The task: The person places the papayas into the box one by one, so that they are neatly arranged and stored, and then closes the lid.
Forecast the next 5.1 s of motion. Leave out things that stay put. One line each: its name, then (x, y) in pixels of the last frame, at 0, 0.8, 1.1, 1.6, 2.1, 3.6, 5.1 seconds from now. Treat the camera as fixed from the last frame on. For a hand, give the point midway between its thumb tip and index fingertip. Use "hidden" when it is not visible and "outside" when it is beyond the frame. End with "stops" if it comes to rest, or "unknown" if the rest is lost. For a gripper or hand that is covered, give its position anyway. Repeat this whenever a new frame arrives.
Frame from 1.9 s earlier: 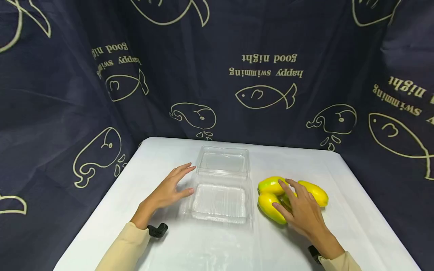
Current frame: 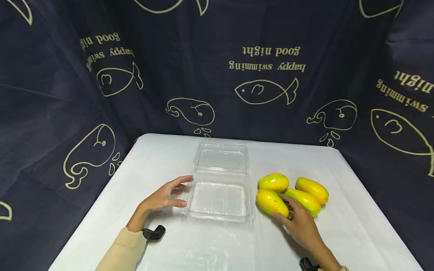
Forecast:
yellow-green papaya: (273, 203) (261, 186) (247, 184) (224, 191) (214, 198) (210, 202) (214, 191)
right hand: (278, 205) (267, 190) (253, 187) (229, 193) (216, 200) (221, 195) (299, 197)

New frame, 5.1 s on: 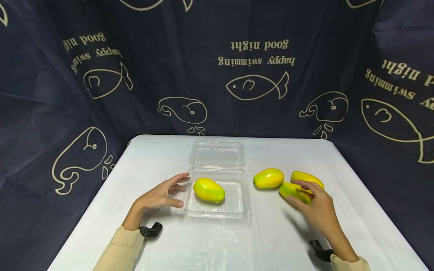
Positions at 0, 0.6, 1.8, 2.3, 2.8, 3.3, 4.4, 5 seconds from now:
yellow-green papaya: (296, 194) (297, 195) (294, 197) (293, 197) (294, 196) (284, 188) (227, 190) (211, 198)
right hand: (293, 191) (303, 195) (299, 198) (299, 197) (299, 196) (289, 188) (231, 190) (213, 199)

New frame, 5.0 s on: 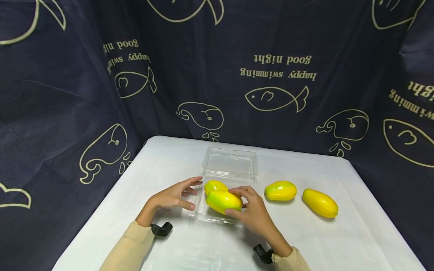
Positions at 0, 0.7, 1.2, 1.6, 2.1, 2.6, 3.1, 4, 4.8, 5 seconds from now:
yellow-green papaya: (224, 202) (217, 206) stops
right hand: (227, 203) (219, 206) (218, 205) (219, 205) (223, 204) (245, 189) (264, 190) (306, 188) (323, 196) (322, 199)

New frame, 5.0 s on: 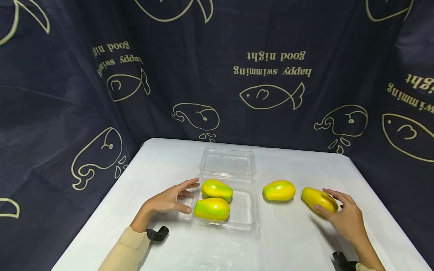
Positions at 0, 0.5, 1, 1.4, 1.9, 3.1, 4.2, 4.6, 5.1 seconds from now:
yellow papaya: (319, 201) (320, 200) (322, 199) (323, 199) (323, 193) (279, 178) (240, 187) stops
right hand: (321, 198) (321, 202) (328, 201) (329, 200) (330, 196) (286, 182) (244, 189) stops

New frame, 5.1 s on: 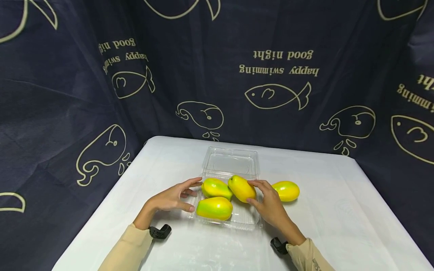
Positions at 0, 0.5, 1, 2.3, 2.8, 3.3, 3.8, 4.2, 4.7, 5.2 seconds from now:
yellow-green papaya: (285, 191) (285, 191) (285, 191) (282, 192) (282, 192) (283, 191) (282, 187) (279, 183) (260, 190) (251, 194)
right hand: (248, 192) (249, 191) (258, 187) (280, 191) (282, 192) (284, 190) (284, 186) (281, 182) (262, 189) (252, 193)

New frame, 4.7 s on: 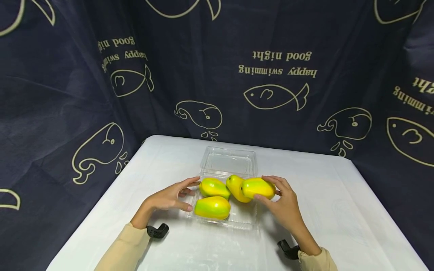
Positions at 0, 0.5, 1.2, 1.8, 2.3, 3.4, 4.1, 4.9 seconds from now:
yellow-green papaya: (258, 189) (249, 194) (239, 202) (240, 207) stops
right hand: (260, 188) (250, 193) (239, 201) (241, 210) (242, 212) (255, 185) (258, 175) (258, 174)

